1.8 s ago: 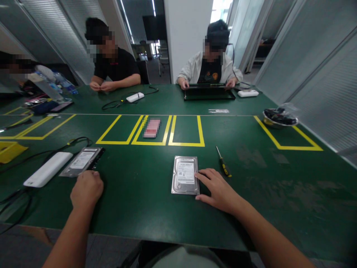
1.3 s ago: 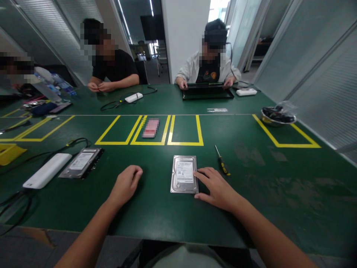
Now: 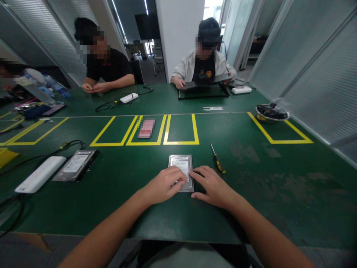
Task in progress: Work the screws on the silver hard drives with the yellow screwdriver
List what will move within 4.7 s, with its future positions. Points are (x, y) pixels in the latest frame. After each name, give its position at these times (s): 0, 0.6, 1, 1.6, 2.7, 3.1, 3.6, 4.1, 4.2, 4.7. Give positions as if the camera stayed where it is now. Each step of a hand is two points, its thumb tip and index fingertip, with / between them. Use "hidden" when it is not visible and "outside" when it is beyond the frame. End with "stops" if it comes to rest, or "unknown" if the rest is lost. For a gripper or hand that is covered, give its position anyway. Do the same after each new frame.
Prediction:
left hand: (182, 182)/(185, 184) (189, 172)/(191, 174) (192, 171)/(193, 173) stops
right hand: (193, 195)/(189, 173) (196, 192)/(191, 171) (200, 183)/(196, 168) stops

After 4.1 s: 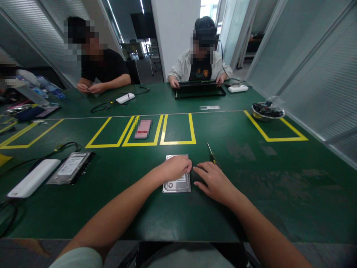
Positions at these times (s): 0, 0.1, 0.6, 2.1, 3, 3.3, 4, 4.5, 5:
left hand: (189, 168)/(189, 172) (189, 168)/(189, 171) (188, 168)/(188, 172) (188, 169)/(189, 170) (187, 169)/(189, 171) (187, 169)/(188, 172) (187, 166)/(186, 170) (168, 158)/(169, 160) (168, 160)/(168, 162)

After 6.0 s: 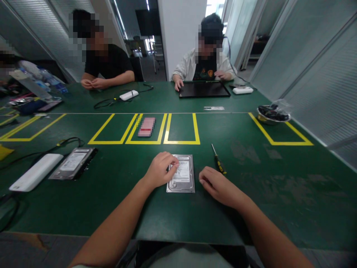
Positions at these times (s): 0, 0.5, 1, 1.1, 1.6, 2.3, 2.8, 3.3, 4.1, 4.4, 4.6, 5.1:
left hand: (177, 165)/(177, 166) (195, 185)/(200, 182) (194, 183)/(198, 181) (194, 183)/(197, 181) (195, 183)/(197, 182) (197, 184)/(197, 182) (194, 183)/(196, 183) stops

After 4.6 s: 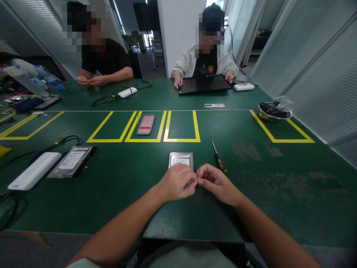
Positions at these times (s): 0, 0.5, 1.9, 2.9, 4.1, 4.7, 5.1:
left hand: (194, 183)/(195, 183) (195, 183)/(195, 183) (179, 166)/(179, 167) (181, 170)/(181, 170) (182, 170)/(181, 171) (186, 174)/(187, 173) (189, 178)/(191, 173)
right hand: (198, 181)/(200, 178) (199, 180)/(203, 177) (204, 175)/(203, 177) (195, 167)/(194, 168) (195, 171)/(195, 167) (195, 171)/(196, 168) (197, 170)/(197, 173)

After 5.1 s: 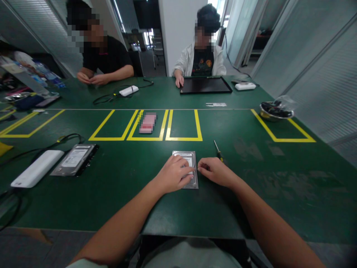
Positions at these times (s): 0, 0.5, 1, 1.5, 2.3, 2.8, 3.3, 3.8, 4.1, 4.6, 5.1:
yellow and black screwdriver: (220, 155) (220, 155) (220, 155) (220, 155) (219, 155) (224, 152) (221, 148) (209, 154) stops
right hand: (200, 169)/(199, 171) (198, 168)/(198, 171) (199, 168)/(198, 171) (199, 168)/(198, 171) (219, 160)/(223, 154) (225, 155)/(223, 151) (229, 142)/(226, 141) (210, 153)/(211, 145) stops

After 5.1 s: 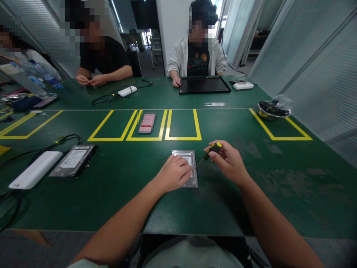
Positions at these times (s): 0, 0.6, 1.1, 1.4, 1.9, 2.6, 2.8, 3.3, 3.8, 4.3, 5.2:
yellow and black screwdriver: (209, 153) (208, 156) (204, 159) (202, 159) stops
left hand: (191, 173)/(192, 171) (192, 173)/(192, 172) (187, 164)/(188, 162) (178, 155)/(180, 156) (172, 150)/(173, 153) (171, 152)/(169, 157) stops
right hand: (210, 153)/(209, 146) (210, 154)/(205, 150) (204, 159)/(202, 150) (203, 159)/(199, 152) (198, 157)/(193, 153) (204, 157)/(197, 155) (201, 157)/(196, 156) (199, 157)/(201, 153) stops

